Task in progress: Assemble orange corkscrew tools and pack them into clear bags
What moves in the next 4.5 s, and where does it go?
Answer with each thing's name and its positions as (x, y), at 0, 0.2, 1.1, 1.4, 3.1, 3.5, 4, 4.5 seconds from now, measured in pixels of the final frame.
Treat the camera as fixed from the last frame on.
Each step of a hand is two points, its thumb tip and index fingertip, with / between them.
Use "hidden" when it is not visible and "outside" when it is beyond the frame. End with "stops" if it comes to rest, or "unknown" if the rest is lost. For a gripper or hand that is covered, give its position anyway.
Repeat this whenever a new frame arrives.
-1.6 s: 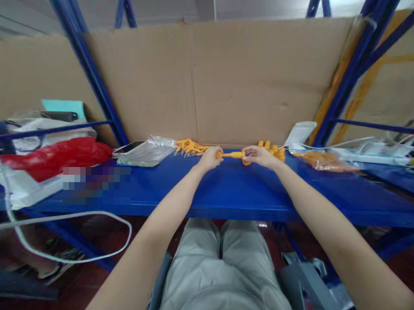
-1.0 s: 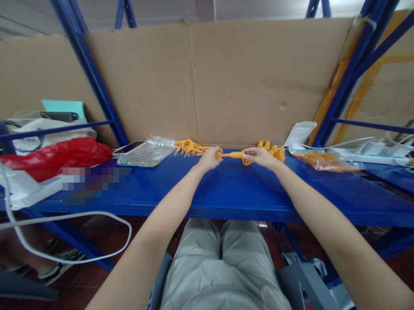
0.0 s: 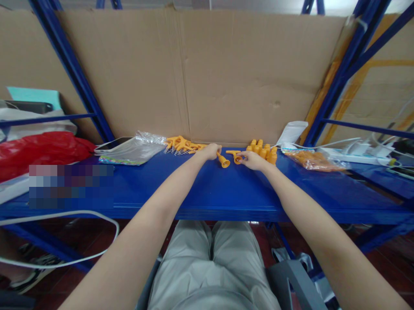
orange corkscrew with sleeve fitted: (222, 159) (230, 160) stops
orange T-handle corkscrew: hidden hidden hidden hidden (206, 166) (209, 165) (213, 166) (216, 153)
left hand: (214, 156)/(220, 155) (222, 157)/(228, 157) (227, 156)/(229, 151) (224, 153)/(224, 148) (210, 166)/(209, 167) (206, 159)/(201, 157) (206, 169)/(210, 165) (209, 156)/(212, 152)
right hand: (239, 160)/(233, 156) (239, 161)/(231, 156) (238, 158)/(234, 151) (237, 158)/(233, 153) (249, 156)/(247, 151) (243, 161)/(244, 158) (245, 159)/(244, 156) unknown

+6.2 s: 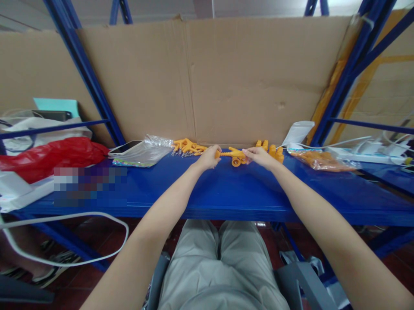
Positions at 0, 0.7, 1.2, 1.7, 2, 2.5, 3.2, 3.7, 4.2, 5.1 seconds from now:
orange T-handle corkscrew: (224, 154) (224, 154) (224, 153) (224, 154) (224, 155) (228, 155) (231, 155) stops
left hand: (219, 159)/(221, 152) (219, 160)/(221, 153) (219, 158)/(221, 152) (219, 159)/(221, 152) (220, 160)/(221, 153) (227, 161)/(227, 154) (232, 160)/(231, 154) stops
right hand: (239, 150)/(239, 157) (239, 146)/(243, 159) (237, 150)/(241, 157) (237, 154)/(240, 154) (237, 150)/(243, 159) (240, 145)/(244, 154) (248, 143)/(249, 154) (248, 141)/(250, 153) (250, 142)/(247, 152) (246, 141)/(249, 153)

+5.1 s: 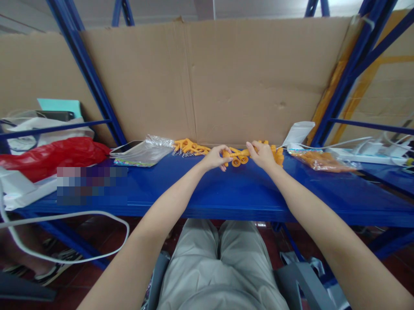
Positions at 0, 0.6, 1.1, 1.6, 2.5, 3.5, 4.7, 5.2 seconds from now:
left hand: (234, 159)/(231, 153) (234, 158)/(232, 153) (229, 157)/(229, 152) (230, 158)/(229, 154) (231, 160)/(231, 155) (231, 159)/(231, 154) (230, 158)/(231, 157) (223, 141)/(226, 149)
right hand: (246, 142)/(249, 153) (250, 139)/(249, 151) (243, 144)/(245, 154) (241, 154)/(242, 154) stops

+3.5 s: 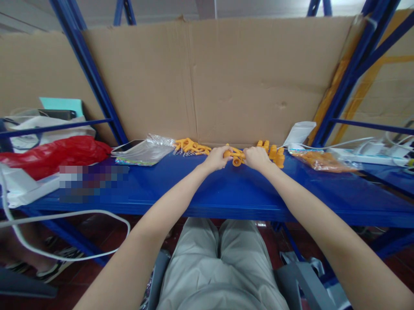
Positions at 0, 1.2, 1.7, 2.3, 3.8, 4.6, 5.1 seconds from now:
orange T-handle corkscrew: (232, 154) (231, 154) (230, 154) (230, 154) (232, 154) (221, 149) (228, 149)
orange plastic sleeve: (244, 155) (242, 156) (241, 154) (241, 155) (241, 158) (234, 153) (234, 155)
left hand: (232, 158)/(232, 153) (230, 157)/(232, 156) (224, 140)/(227, 148) (223, 142)/(226, 151) (229, 145)/(228, 150) (212, 138)/(212, 146) (219, 147)/(217, 143)
right hand: (243, 155)/(246, 155) (240, 156)/(244, 155) (241, 154)/(243, 154) (241, 156)/(243, 155) (238, 159)/(239, 160) (233, 158)/(231, 150) (229, 158)/(229, 150)

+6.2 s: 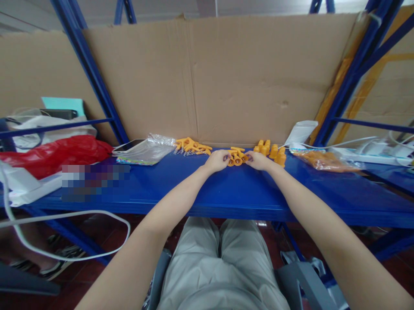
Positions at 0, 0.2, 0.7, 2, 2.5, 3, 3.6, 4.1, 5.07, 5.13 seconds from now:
orange plastic sleeve: (281, 158) (281, 158) (281, 158) (281, 158) (278, 160) (266, 159) (253, 158) stops
left hand: (227, 159)/(231, 159) (230, 160)/(234, 160) (231, 164)/(237, 166) (225, 164)/(230, 162) (223, 162)/(228, 164) (225, 164)/(228, 160) (225, 163)/(227, 160) (210, 157)/(213, 150) (207, 158)/(211, 156) (208, 158)/(212, 156)
right hand: (246, 161)/(241, 156) (247, 159)/(244, 158) (248, 160)/(247, 159) (255, 153)/(250, 148) (274, 144)/(275, 143) unknown

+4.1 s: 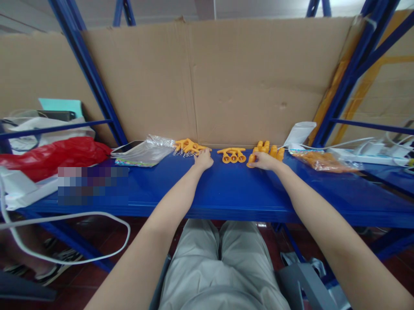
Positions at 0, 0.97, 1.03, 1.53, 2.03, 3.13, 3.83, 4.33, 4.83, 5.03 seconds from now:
orange plastic sleeve: (252, 159) (251, 160) (251, 160) (251, 160) (251, 160) (247, 156) (251, 155) (245, 154) (240, 151) (240, 151)
orange T-handle corkscrew: hidden (204, 153) (204, 153) (205, 157) (207, 161) (225, 151) stops
left hand: (209, 159)/(212, 151) (207, 160)/(211, 157) (207, 160)/(212, 157) (207, 160)/(212, 155) (205, 161)/(205, 156) (221, 152)/(227, 149) (222, 152)/(228, 148) (224, 155)/(229, 150) (225, 156)/(225, 152) (224, 155)/(224, 151)
right hand: (247, 165)/(250, 163) (250, 164)/(250, 164) (250, 164)/(251, 164) (247, 165)/(251, 164) (246, 165)/(250, 166) (245, 161)/(244, 159) (250, 158)/(247, 156) (245, 157)/(240, 151) (244, 155)/(240, 147) (243, 153)/(242, 147)

